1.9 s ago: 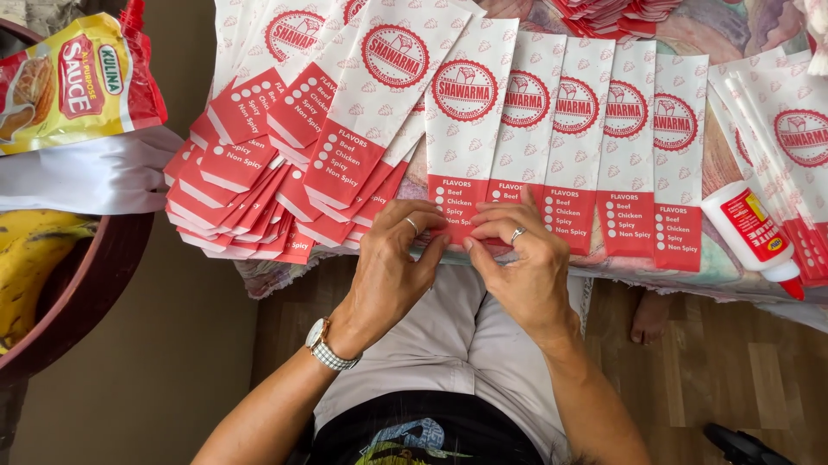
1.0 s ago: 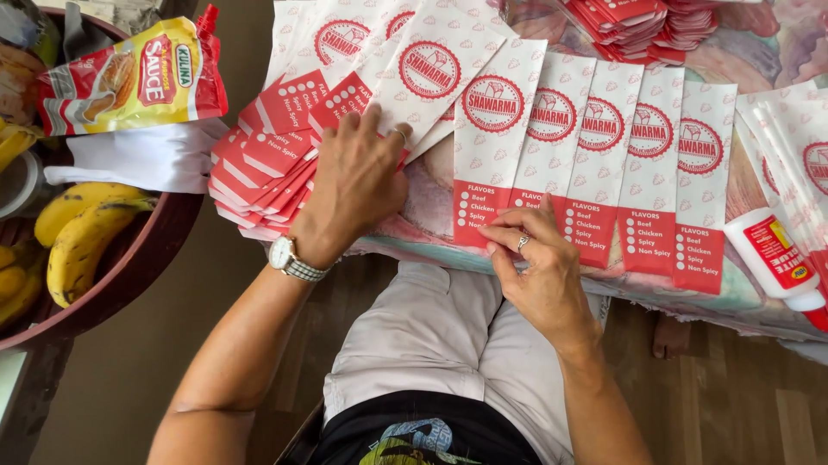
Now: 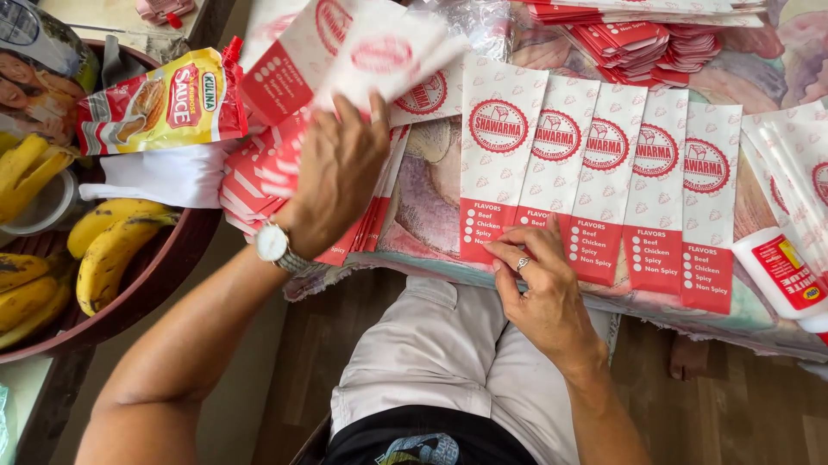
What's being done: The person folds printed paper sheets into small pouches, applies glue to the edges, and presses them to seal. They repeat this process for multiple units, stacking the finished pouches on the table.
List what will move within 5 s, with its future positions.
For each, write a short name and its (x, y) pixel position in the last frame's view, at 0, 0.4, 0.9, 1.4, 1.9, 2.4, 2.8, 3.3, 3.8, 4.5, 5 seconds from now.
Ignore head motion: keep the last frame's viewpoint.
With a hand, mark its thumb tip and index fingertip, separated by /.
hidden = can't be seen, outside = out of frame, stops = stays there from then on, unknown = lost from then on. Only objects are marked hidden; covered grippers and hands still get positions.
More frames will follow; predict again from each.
red and white shawarma paper pouch: (373, 75) (376, 104) (353, 111) (445, 148) (460, 155) (450, 148) (445, 151) (448, 149) (457, 148) (453, 146) (450, 147)
bunch of printed shawarma paper sheets: (313, 58) (331, 117) (324, 124) (380, 128) stops
left hand: (346, 133)/(367, 87) (375, 102)/(334, 51) (350, 122)/(329, 67) (456, 202)/(458, 150) (450, 243)/(449, 230) (430, 252)/(427, 239) (423, 244)/(422, 238) (413, 242)/(432, 228) (427, 246)/(453, 223) (481, 238)/(494, 210) (638, 289)/(668, 267)
right hand: (498, 262)/(486, 248) (502, 262)/(487, 248) (499, 258)/(485, 244) (501, 258)/(487, 239) (490, 258)/(485, 242) (438, 260)/(447, 245) (436, 247)/(444, 250) (454, 249)/(448, 236) (483, 251)/(488, 237) (585, 307)/(598, 277) unknown

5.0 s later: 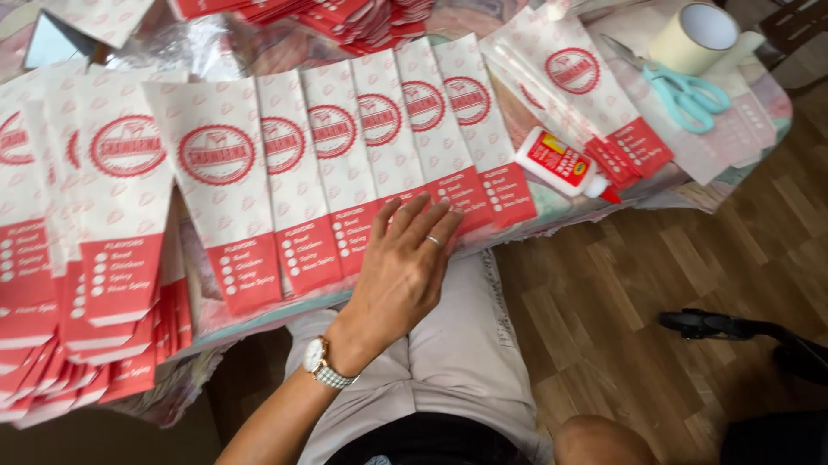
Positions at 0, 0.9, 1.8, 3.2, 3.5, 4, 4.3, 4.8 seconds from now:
white glue bottle with red cap: (560, 163) (620, 137) (604, 181) (605, 191) (587, 195) (649, 178) (579, 184) (531, 194)
left hand: (449, 243)/(460, 212) (510, 209)/(520, 170) (499, 232)/(520, 165) (478, 190)/(510, 170) (486, 194)/(518, 158) (462, 179)/(493, 137) (448, 211)/(471, 168) (456, 240)/(462, 172)

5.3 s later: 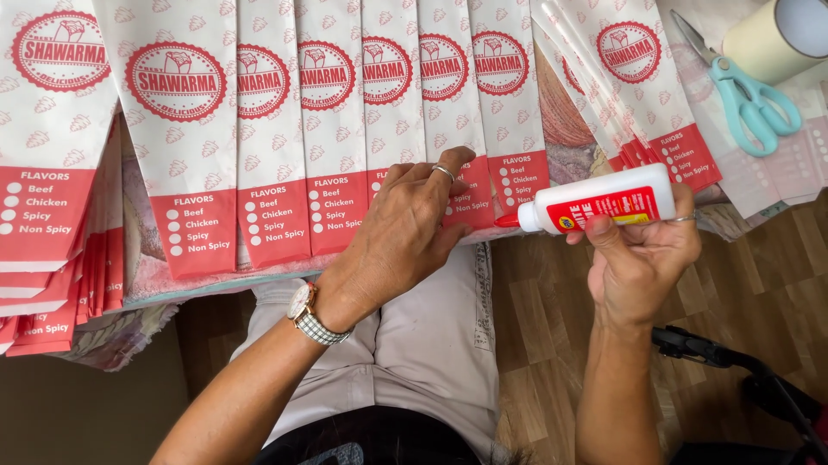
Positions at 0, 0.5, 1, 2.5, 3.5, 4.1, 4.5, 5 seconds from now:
white glue bottle with red cap: (600, 203) (546, 206) (580, 202) (472, 210) (447, 206) (467, 210) (412, 218) (468, 210)
left hand: (459, 228)/(466, 172) (419, 202)/(465, 160) (382, 203)/(410, 160) (384, 219)/(404, 197) (330, 258)/(339, 187) (329, 243)/(324, 220) (314, 226)/(325, 226) (275, 223)/(276, 172)
right hand: (592, 215)/(635, 197) (541, 219)/(584, 197) (574, 214)/(624, 172) (468, 223)/(507, 199) (436, 223)/(476, 198) (456, 226)/(501, 212) (406, 233)/(449, 210) (459, 223)/(503, 189)

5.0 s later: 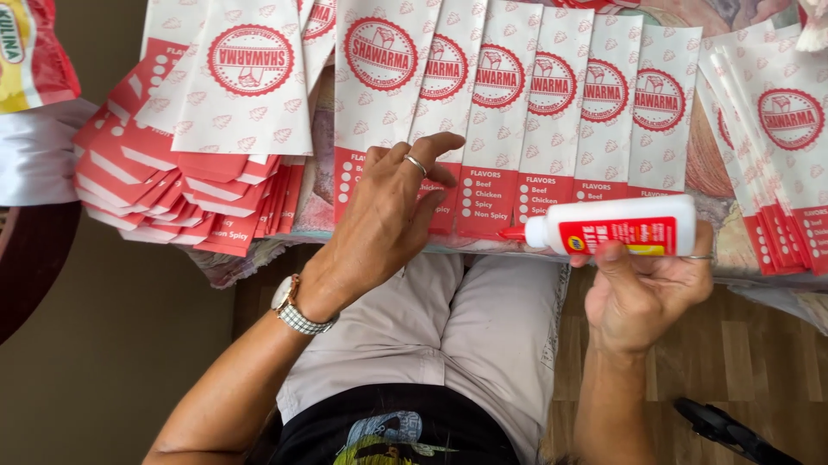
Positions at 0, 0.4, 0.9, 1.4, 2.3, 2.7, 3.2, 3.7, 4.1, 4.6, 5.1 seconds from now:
white glue bottle with red cap: (615, 229) (524, 212) (543, 212) (502, 208) (474, 200) (416, 190) (471, 204) (467, 208) (424, 192) (735, 221) (768, 199)
left hand: (433, 197)/(461, 151) (402, 237)/(433, 174) (413, 235)/(431, 178) (400, 207)/(424, 202) (342, 221)/(353, 150) (344, 237)/(344, 141) (346, 219)/(338, 138) (319, 201)/(334, 139) (324, 203)/(341, 137) (384, 182)/(390, 144) (651, 253)/(668, 234)
right hand: (605, 238)/(656, 218) (508, 226)/(555, 209) (535, 224)/(579, 213) (496, 222)/(541, 207) (466, 215)/(514, 198) (408, 211)/(453, 187) (461, 217)/(507, 200) (457, 221)/(500, 199) (420, 211)/(465, 189) (770, 203)/(793, 196) (735, 225)/(732, 222)

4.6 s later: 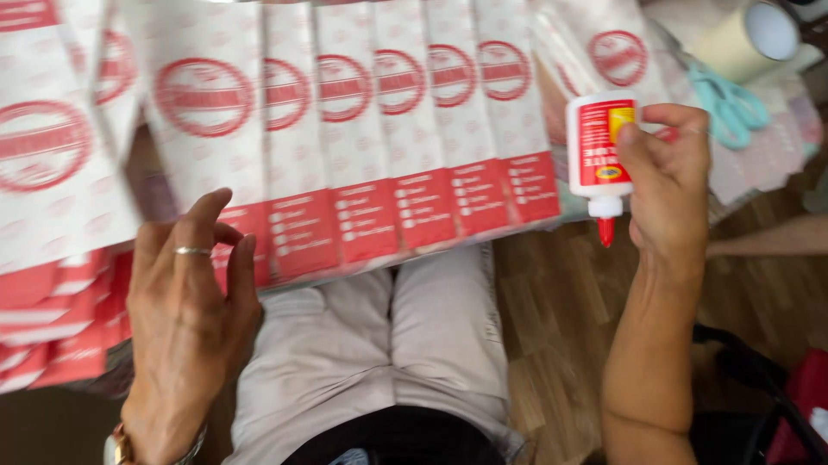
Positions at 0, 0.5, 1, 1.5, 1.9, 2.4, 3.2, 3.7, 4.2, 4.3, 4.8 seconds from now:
white glue bottle with red cap: (603, 152) (602, 132) stops
left hand: (242, 234)/(226, 194) (531, 215)/(539, 192) (535, 223)/(541, 208) (527, 215)/(531, 212) (519, 208)/(526, 218) (526, 198)/(524, 204) (551, 197)/(531, 183) (520, 201)/(530, 186) (521, 218)/(548, 189) (521, 224)/(537, 205) (470, 231)/(479, 213)
right hand: (625, 127)/(642, 114) (599, 160)/(595, 159) (563, 213)/(571, 204) (565, 209)/(566, 204) (566, 200)/(565, 199) (560, 192)/(572, 190) (560, 185)/(568, 179) (543, 191)/(571, 177) (598, 185)/(573, 174) (589, 188)/(567, 178) (510, 219)/(509, 209)

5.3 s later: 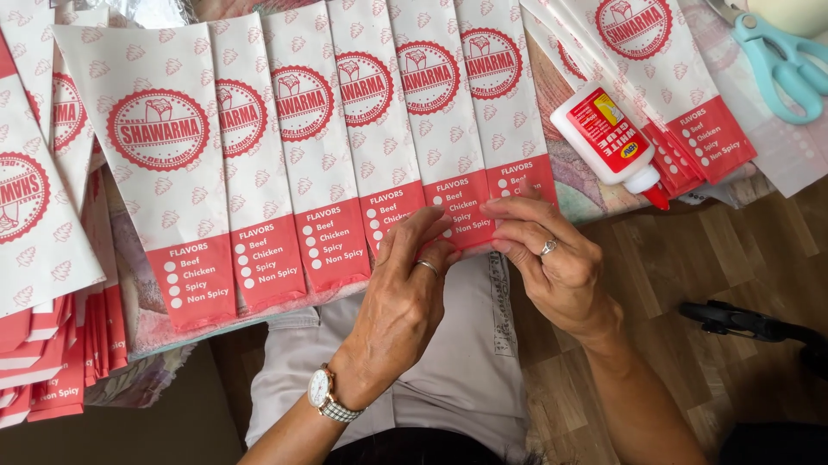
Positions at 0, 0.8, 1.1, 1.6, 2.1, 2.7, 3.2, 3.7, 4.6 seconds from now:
left hand: (446, 252)/(447, 244) (440, 244)/(435, 226) (444, 234)/(441, 222) (423, 259)/(453, 238) (389, 276)/(386, 260) (383, 271)/(378, 274) (385, 260)/(378, 269) (380, 267)/(367, 252) (375, 267)/(378, 252)
right hand: (500, 234)/(493, 231) (477, 222)/(490, 208) (488, 217)/(490, 204) (483, 218)/(472, 214) (415, 263)/(406, 256) (428, 258)/(425, 258) (414, 249)/(429, 257) (412, 245)/(414, 243) (404, 250)/(405, 238)

